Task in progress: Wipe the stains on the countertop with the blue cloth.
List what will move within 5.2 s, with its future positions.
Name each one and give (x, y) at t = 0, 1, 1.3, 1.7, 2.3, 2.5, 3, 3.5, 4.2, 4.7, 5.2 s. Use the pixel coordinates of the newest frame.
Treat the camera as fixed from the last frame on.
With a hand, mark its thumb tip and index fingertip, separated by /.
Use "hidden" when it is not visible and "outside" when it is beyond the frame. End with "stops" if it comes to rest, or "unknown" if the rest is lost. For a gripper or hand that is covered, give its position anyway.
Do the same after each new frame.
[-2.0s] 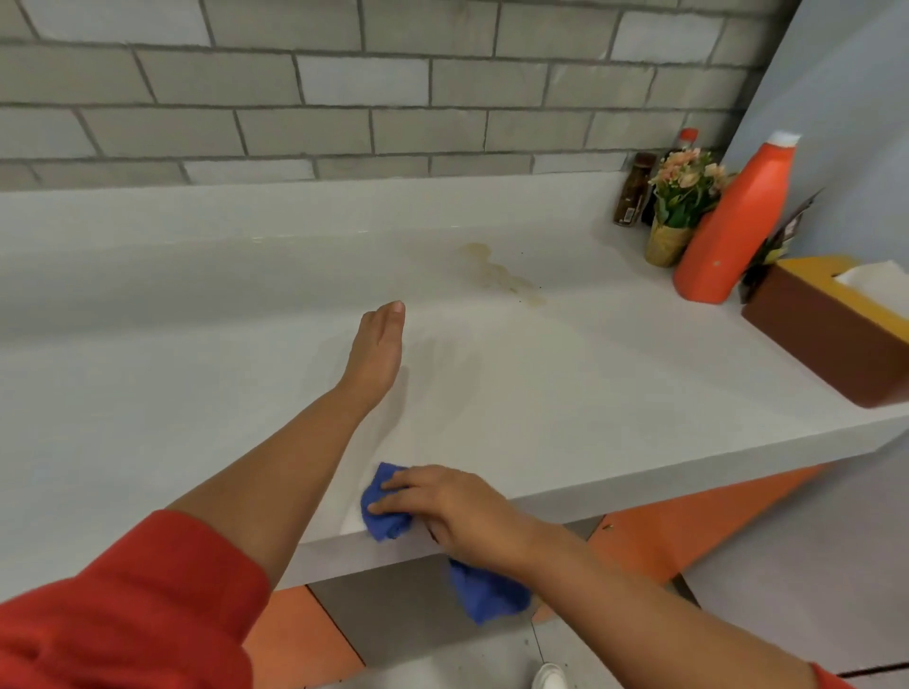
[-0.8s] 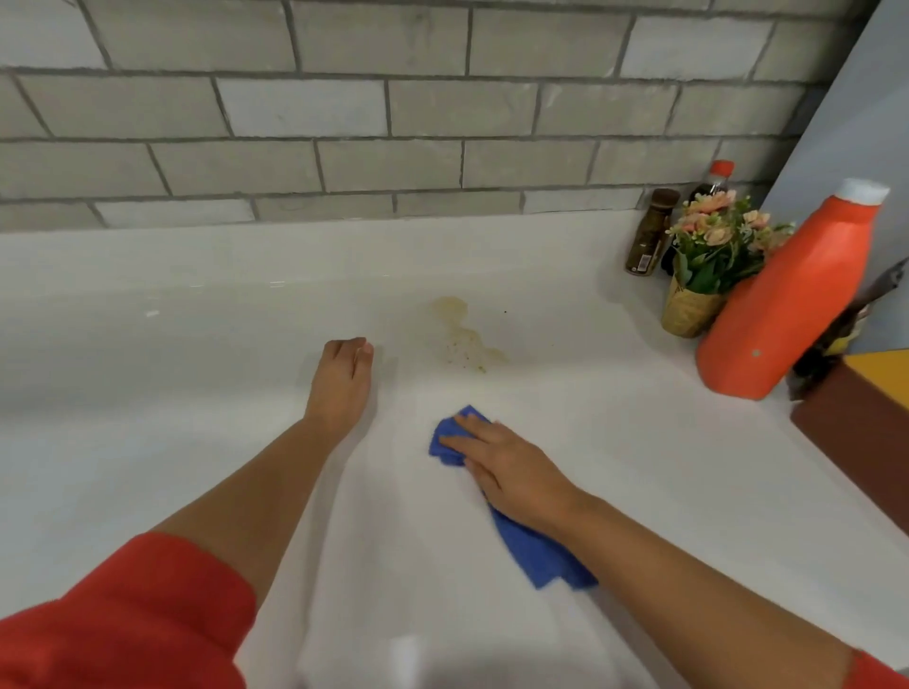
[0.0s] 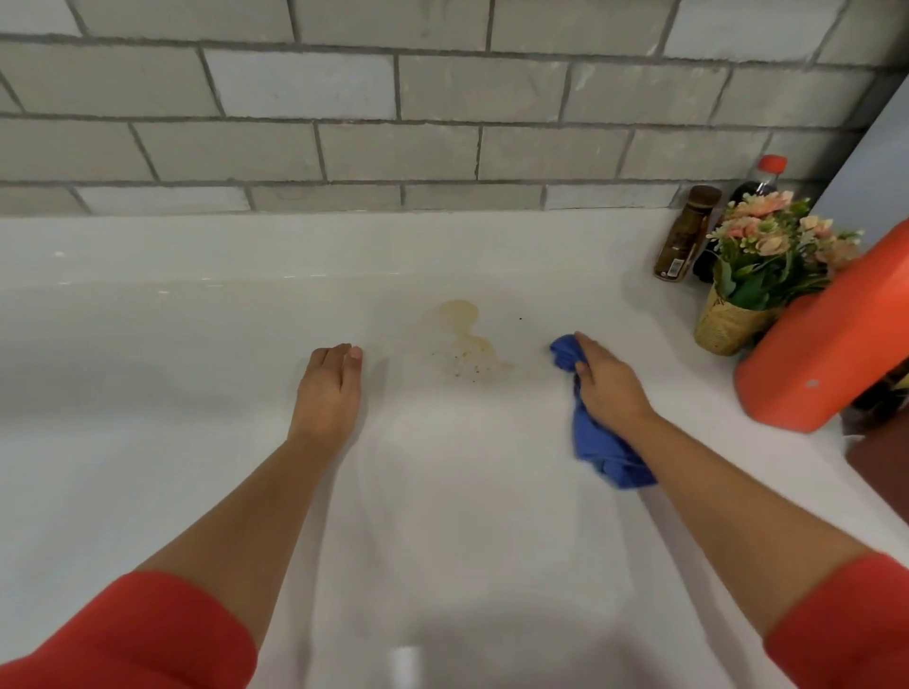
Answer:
blue cloth: (594, 423) (542, 406) (493, 519) (508, 459) outside outside (524, 637) outside (483, 445) (521, 400) (521, 391)
left hand: (349, 350)/(355, 350) (349, 346)/(359, 351) (347, 345)/(356, 351) (311, 348)/(327, 343) (273, 422)/(300, 412) (255, 444)/(286, 431) (236, 442)/(275, 418) (256, 416)/(281, 403) (294, 369)/(293, 351) (302, 339)/(310, 341) (307, 337)/(313, 339)
right hand: (580, 364)/(575, 333) (523, 351)/(516, 327) (440, 463)/(415, 437) (493, 402)/(477, 365) (347, 616)/(306, 559) outside (495, 544)/(495, 487) outside (455, 386)/(463, 366) (510, 350)/(503, 320) (509, 353)/(491, 328)

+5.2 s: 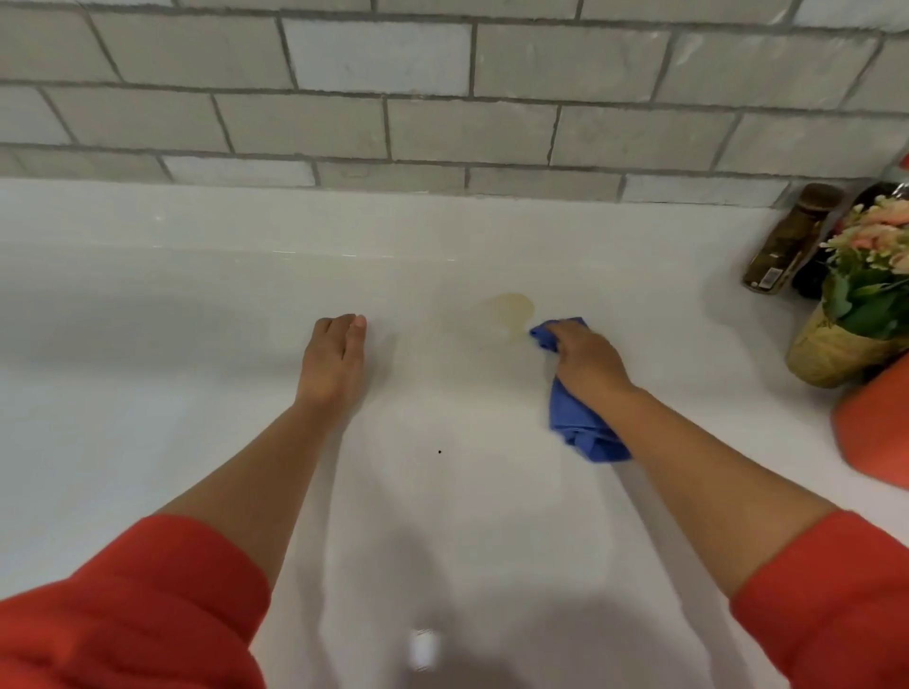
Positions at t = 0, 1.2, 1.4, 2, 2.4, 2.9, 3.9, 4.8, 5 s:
blue cloth: (572, 398) (552, 363) (564, 335) (558, 329) (479, 319) (560, 324) (391, 522) outside outside
left hand: (355, 319)/(362, 321) (358, 316)/(366, 337) (357, 315)/(365, 328) (356, 314)/(366, 325) (353, 313)/(365, 321) (350, 311)/(362, 318) (295, 341)/(323, 339) (197, 423)/(249, 400) (175, 439)/(232, 411)
right hand: (563, 356)/(546, 327) (523, 309)/(507, 292) (564, 290)/(562, 272) (542, 276)/(530, 262) (458, 281)/(447, 266) (531, 287)/(518, 275) (354, 475)/(323, 443) outside (282, 679)/(268, 617)

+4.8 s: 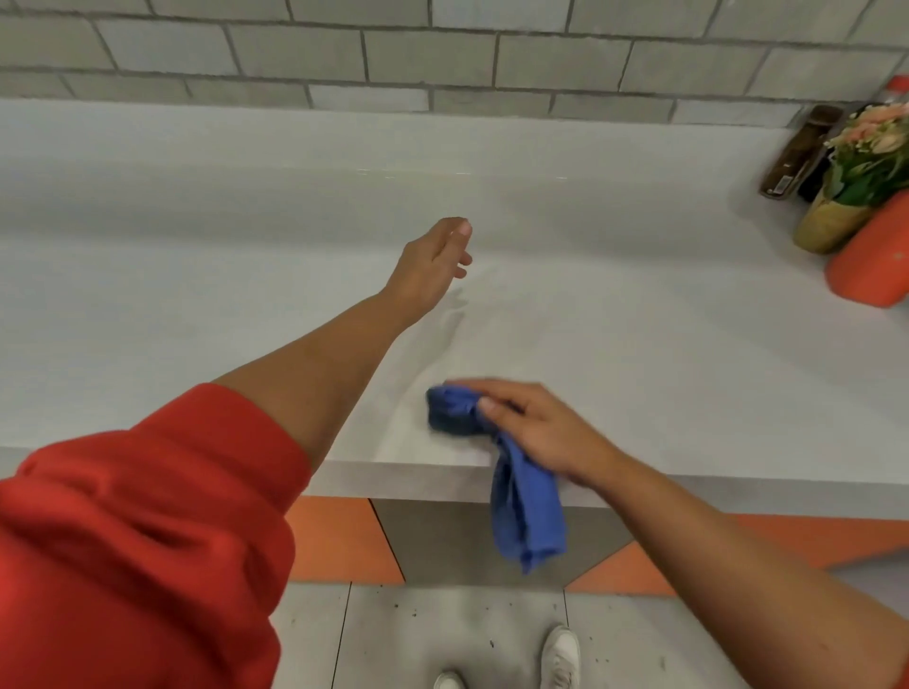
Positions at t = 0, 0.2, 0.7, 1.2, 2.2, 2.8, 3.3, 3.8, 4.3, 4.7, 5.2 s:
blue cloth: (511, 472) (543, 435) (569, 413) (559, 416) (651, 269) (662, 227) (501, 200) (589, 207) (513, 198) (339, 197) (400, 230)
left hand: (464, 221)/(471, 223) (453, 230)/(461, 230) (444, 238)/(453, 238) (465, 243)/(471, 244) (479, 217)/(475, 218) (445, 214)/(432, 219) (447, 215)/(430, 234) (447, 204)/(433, 223) (390, 180)/(394, 179) (243, 199)/(248, 199) (231, 196)/(240, 202)
right hand: (478, 401)/(443, 382) (518, 366)/(497, 344) (555, 340)/(533, 321) (535, 390)/(525, 355) (660, 251)/(657, 231) (662, 222)/(654, 203) (495, 188)/(492, 180) (595, 196)/(586, 188) (517, 191)/(524, 185) (340, 193)/(339, 179) (410, 215)/(402, 194)

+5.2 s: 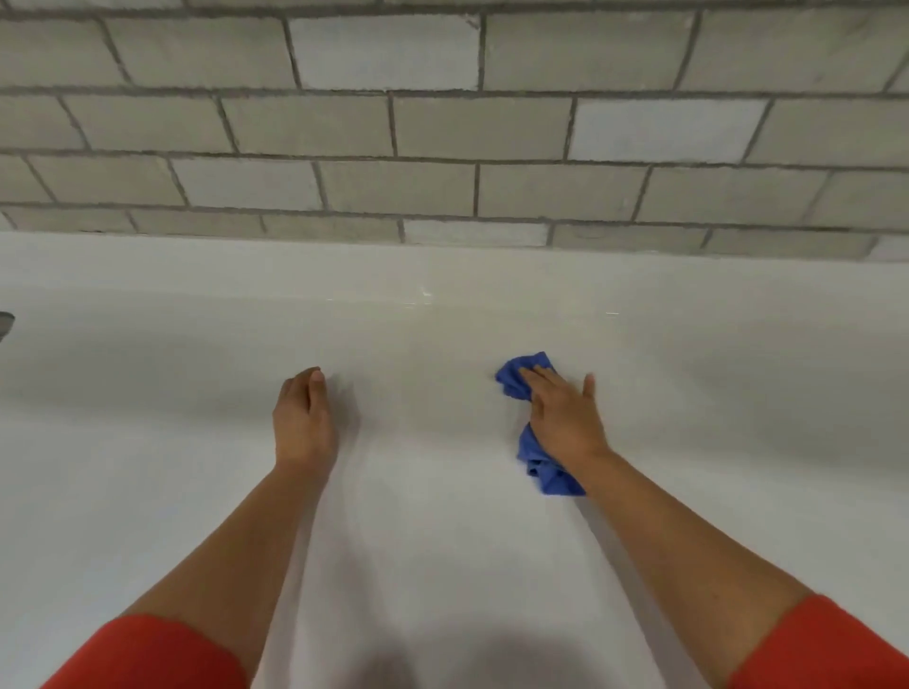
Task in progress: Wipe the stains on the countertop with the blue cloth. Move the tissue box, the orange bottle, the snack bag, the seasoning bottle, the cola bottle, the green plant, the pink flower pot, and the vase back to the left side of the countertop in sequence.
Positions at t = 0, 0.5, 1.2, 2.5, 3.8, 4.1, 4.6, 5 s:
blue cloth: (538, 426) (606, 476) (908, 552) outside outside stops
left hand: (313, 374)/(321, 372) (379, 376)/(381, 363) (667, 499)/(655, 460) outside/(543, 672) outside outside outside outside
right hand: (540, 391)/(525, 357) (616, 455)/(610, 418) outside/(895, 466) outside/(578, 630) outside outside unknown

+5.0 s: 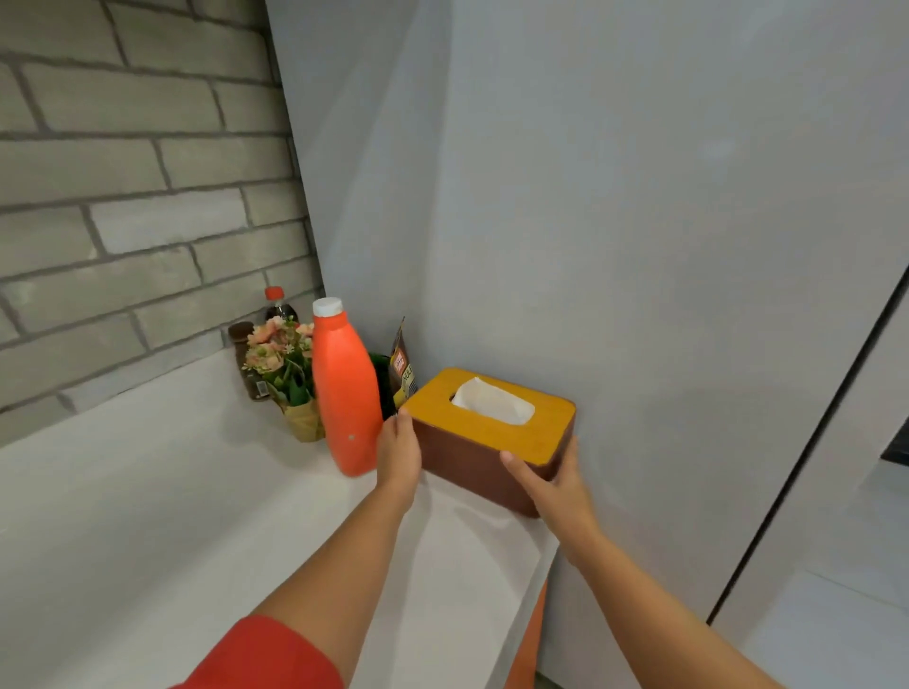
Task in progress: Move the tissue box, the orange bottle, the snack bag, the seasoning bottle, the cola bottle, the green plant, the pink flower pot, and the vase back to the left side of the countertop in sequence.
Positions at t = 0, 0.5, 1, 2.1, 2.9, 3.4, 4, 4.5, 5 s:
brown tissue box with yellow lid: (487, 438) (490, 438) (496, 443) (261, 592) outside outside outside outside outside
left hand: (401, 408)/(411, 416) (422, 401)/(405, 415) (424, 410)/(403, 425) outside unknown
right hand: (495, 454)/(546, 423) (501, 443)/(557, 419) (519, 457)/(553, 422) outside/(330, 592) unknown

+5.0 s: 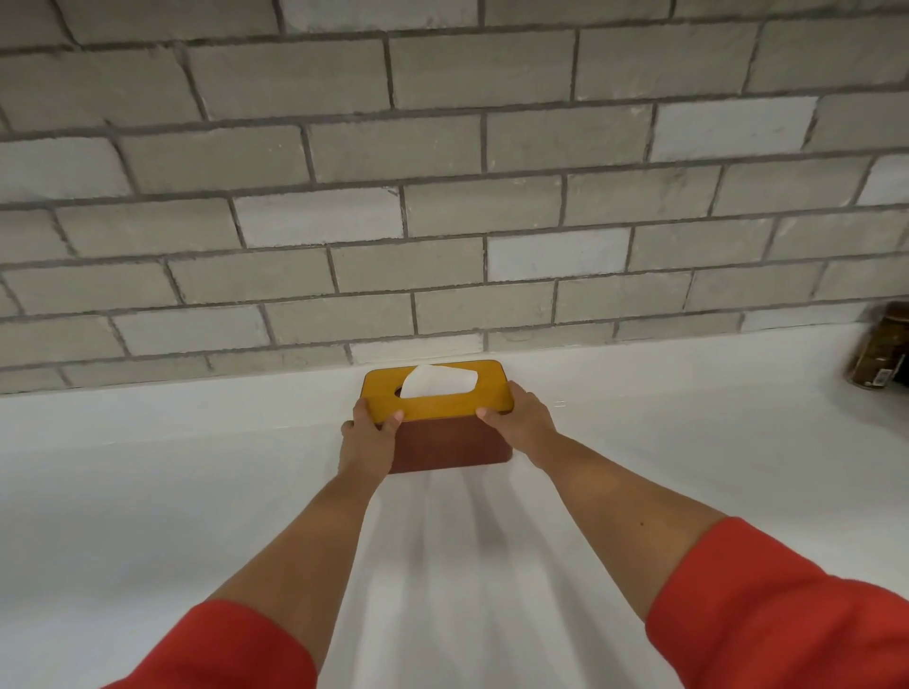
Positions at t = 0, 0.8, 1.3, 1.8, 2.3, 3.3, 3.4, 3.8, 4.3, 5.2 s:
orange bottle with white cap: outside outside outside outside outside outside outside (785, 488) (500, 559) (289, 460)
left hand: (397, 407)/(363, 397) (628, 420)/(639, 408) outside outside outside outside outside (906, 576)/(732, 448) (551, 681)/(463, 511) (291, 483)/(254, 455)
right hand: (477, 405)/(506, 383) (681, 476)/(678, 465) outside outside outside outside outside (854, 524)/(858, 397) (497, 670)/(475, 474) (241, 455)/(276, 376)

